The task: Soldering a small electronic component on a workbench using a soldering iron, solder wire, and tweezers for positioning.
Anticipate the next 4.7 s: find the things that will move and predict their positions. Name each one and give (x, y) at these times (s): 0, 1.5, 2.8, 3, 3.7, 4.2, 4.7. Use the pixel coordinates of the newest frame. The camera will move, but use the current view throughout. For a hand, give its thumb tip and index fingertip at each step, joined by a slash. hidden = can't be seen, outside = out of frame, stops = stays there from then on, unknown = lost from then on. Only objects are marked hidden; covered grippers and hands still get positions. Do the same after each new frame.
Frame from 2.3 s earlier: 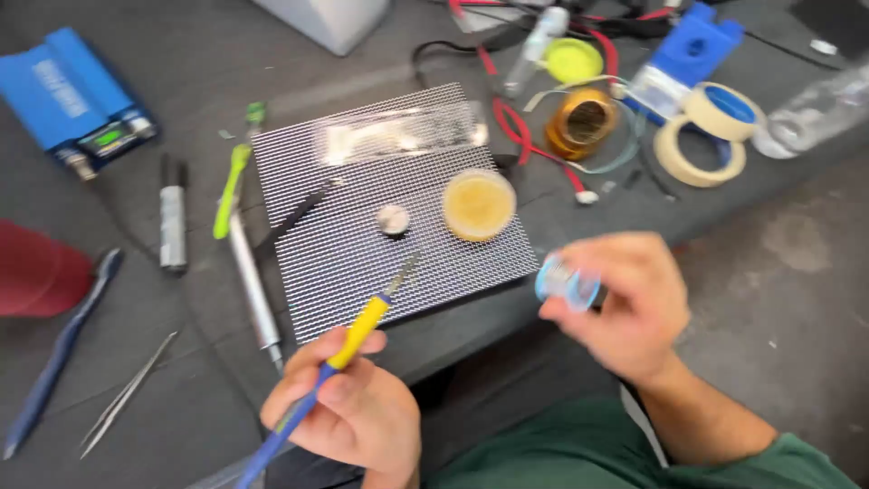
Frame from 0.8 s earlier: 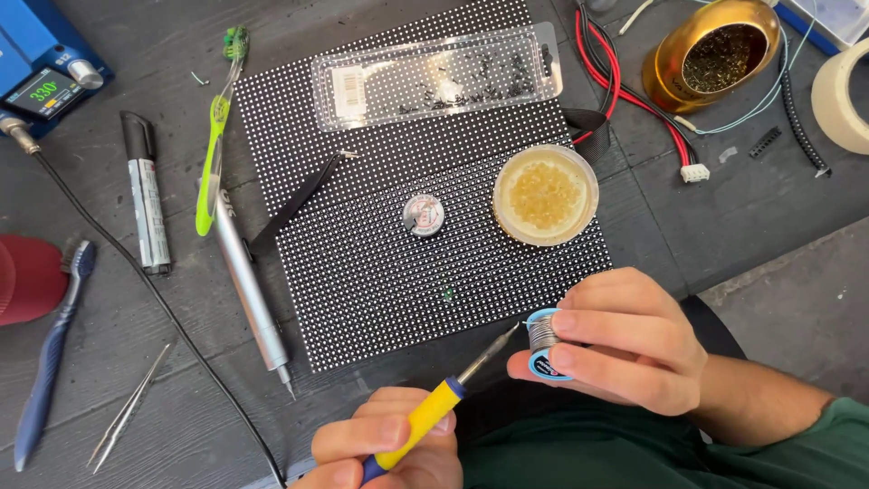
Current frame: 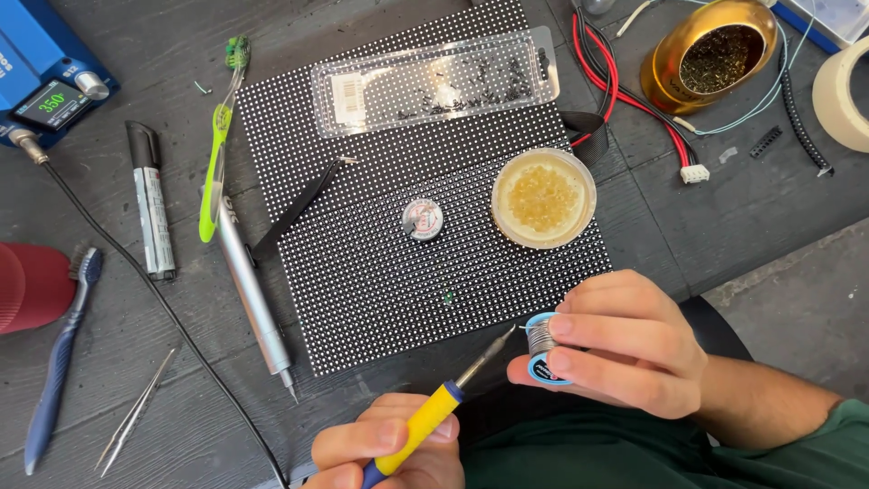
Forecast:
yellow and blue soldering iron: (409, 440) (412, 441) (411, 444) (406, 452) outside outside outside
blue spool of solder wire: (549, 348) (549, 345) (563, 338) (605, 319) (663, 220) stops
black curved tweezers: (299, 205) (299, 205) (299, 205) (299, 205) (299, 205) (297, 221) (335, 179)
left hand: outside/(352, 467) outside/(356, 472) outside/(357, 476) outside outside outside outside
right hand: (520, 363)/(563, 354) (523, 367)/(563, 352) (534, 369)/(571, 334) (583, 361)/(609, 307) (542, 328)/(535, 270) (280, 253)/(272, 241) (238, 280)/(230, 252)

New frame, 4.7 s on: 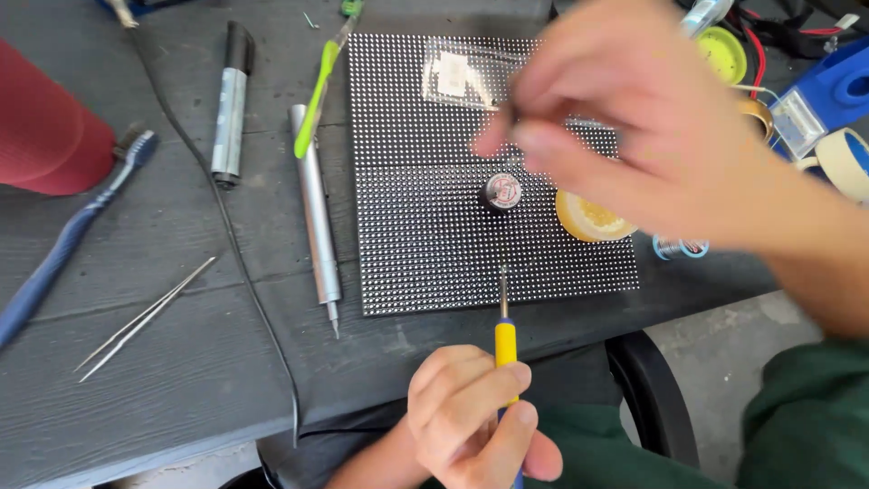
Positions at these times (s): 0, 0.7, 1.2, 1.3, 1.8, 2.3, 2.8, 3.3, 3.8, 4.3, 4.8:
yellow and blue soldering iron: (508, 386) (514, 348) (517, 362) (516, 360) (517, 355) (517, 358) (516, 345) (514, 347) (515, 344) (512, 347) (513, 336)
black curved tweezers: (512, 111) (617, 275) (597, 283) (595, 284) (593, 286) stops
left hand: (552, 464)/(526, 412) (532, 379)/(529, 353) (485, 370)/(529, 360) (482, 367)/(528, 360) (491, 361)/(528, 360) (484, 357)/(527, 360) (513, 337)/(535, 348) (509, 339)/(535, 350) (513, 338)/(534, 348) (506, 338)/(531, 349) (522, 356)/(531, 345)
right hand: (522, 135)/(526, 110) (566, 251)/(553, 240) (548, 260)/(540, 247) (549, 260)/(539, 247) (544, 262)/(540, 245) (544, 261)/(540, 248) (541, 260)/(535, 247) stops

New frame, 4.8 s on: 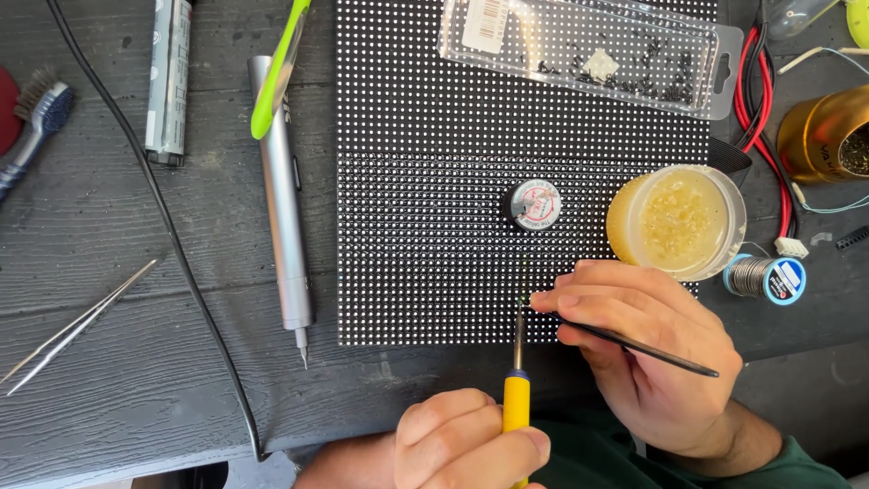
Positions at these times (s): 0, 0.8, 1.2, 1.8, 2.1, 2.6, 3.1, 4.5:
left hand: (524, 479)/(540, 437) (514, 427)/(539, 437) (533, 485)/(540, 437) (526, 484)/(540, 437) (534, 482)/(540, 435) outside/(541, 437) outside/(537, 433) outside/(537, 441)

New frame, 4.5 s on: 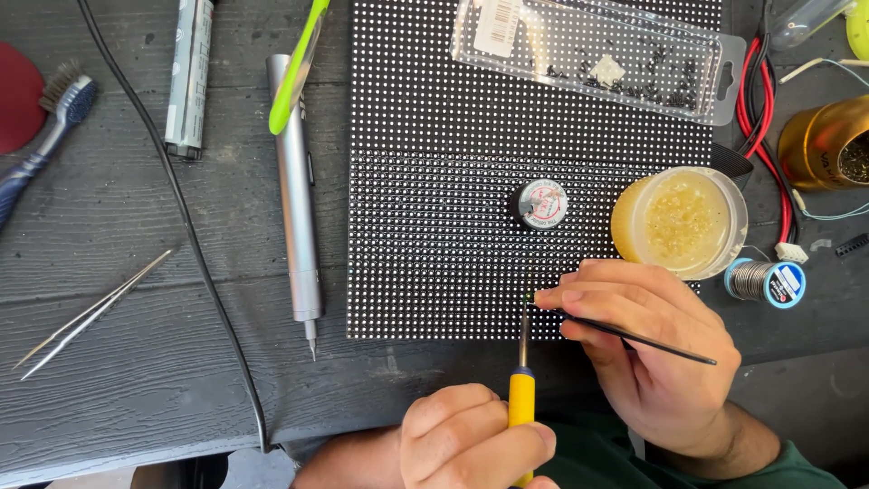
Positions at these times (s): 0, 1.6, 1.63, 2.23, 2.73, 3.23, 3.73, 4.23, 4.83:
yellow and blue soldering iron: (521, 425) (520, 426) (519, 427) (491, 448) outside outside outside hidden outside
black curved tweezers: (629, 336) (626, 337) (626, 337) (611, 335) outside outside outside outside (795, 330)
left hand: (541, 483)/(542, 434) (537, 478)/(539, 430) (537, 479)/(539, 430) (502, 463)/outside outside outside outside unknown
right hand: (572, 323)/(567, 302) (569, 322)/(564, 301) (568, 322)/(563, 301) (584, 344)/(569, 313) outside outside outside outside (825, 349)/(863, 310)

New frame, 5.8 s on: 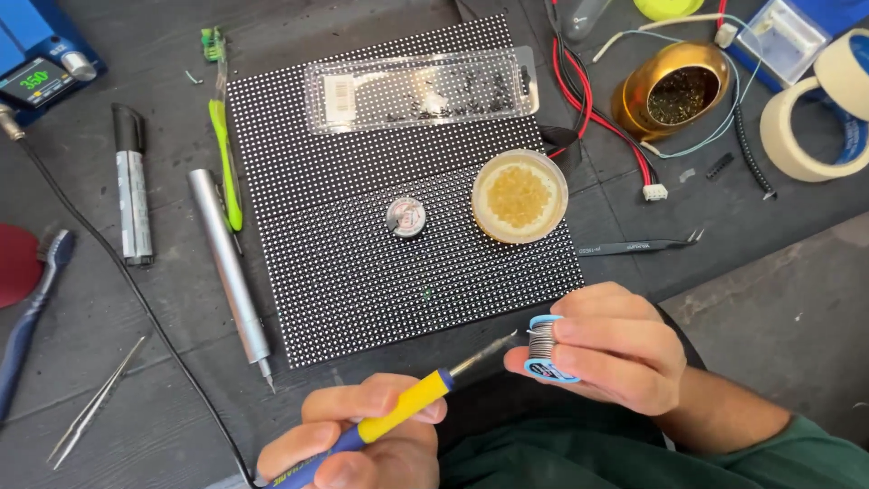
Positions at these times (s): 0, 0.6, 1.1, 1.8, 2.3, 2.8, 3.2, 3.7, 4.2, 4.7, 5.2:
yellow and blue soldering iron: (369, 431) (376, 435) (377, 435) (377, 436) (375, 435) (377, 434) (378, 435) (379, 437) (690, 349) outside (837, 224)
blue spool of solder wire: (549, 348) (543, 354) (542, 354) (541, 355) (539, 355) (541, 354) (541, 355) (544, 350) (806, 109) (777, 92) (779, 102)
left hand: (322, 480)/(324, 438) (336, 480)/(332, 442) (334, 480)/(333, 437) (334, 479)/(334, 441) (334, 482)/(332, 442) (336, 481)/(333, 439) (335, 481)/(336, 439) (338, 485)/(336, 442) (687, 364)/(691, 332) outside outside
right hand: (515, 357)/(559, 354) (525, 365)/(568, 363) (526, 367)/(569, 363) (526, 362)/(568, 360) (524, 363)/(564, 358) (525, 365)/(567, 359) (523, 365)/(568, 361) (529, 365)/(571, 354) outside outside outside

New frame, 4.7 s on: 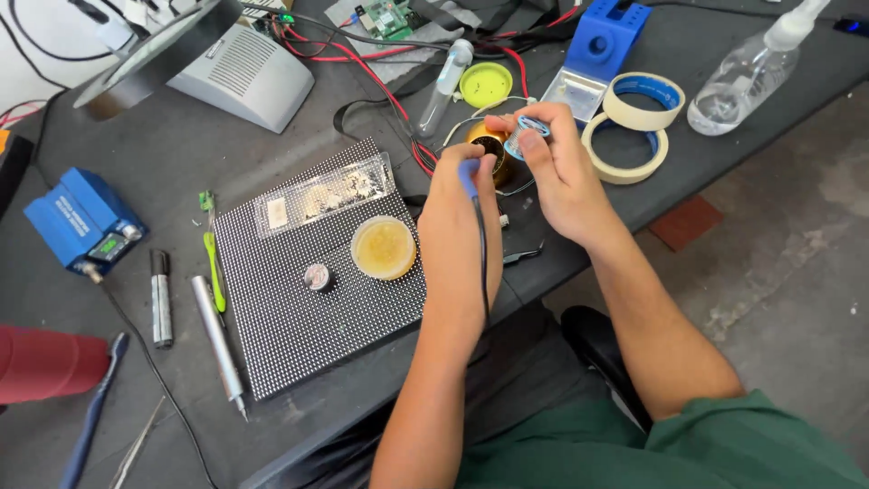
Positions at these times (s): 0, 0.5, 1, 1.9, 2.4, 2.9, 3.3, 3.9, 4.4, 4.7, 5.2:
yellow and blue soldering iron: (470, 170) (454, 214) (264, 379) (278, 377) stops
blue spool of solder wire: (525, 137) (513, 150) (395, 335) stops
left hand: (482, 161)/(482, 156) (469, 205)/(462, 181) (235, 397)/(248, 380) (240, 400)/(263, 373) (241, 398)/(262, 371) (243, 399)/(262, 373) stops
right hand: (526, 131)/(515, 120) (509, 145)/(501, 125) (383, 366)/(394, 326) (381, 346)/(392, 321) (382, 346)/(393, 320) (384, 345)/(393, 321) (383, 344)/(395, 321) (384, 348)/(394, 320) (383, 347)/(392, 323) (384, 348)/(395, 323) (387, 354)/(396, 319)

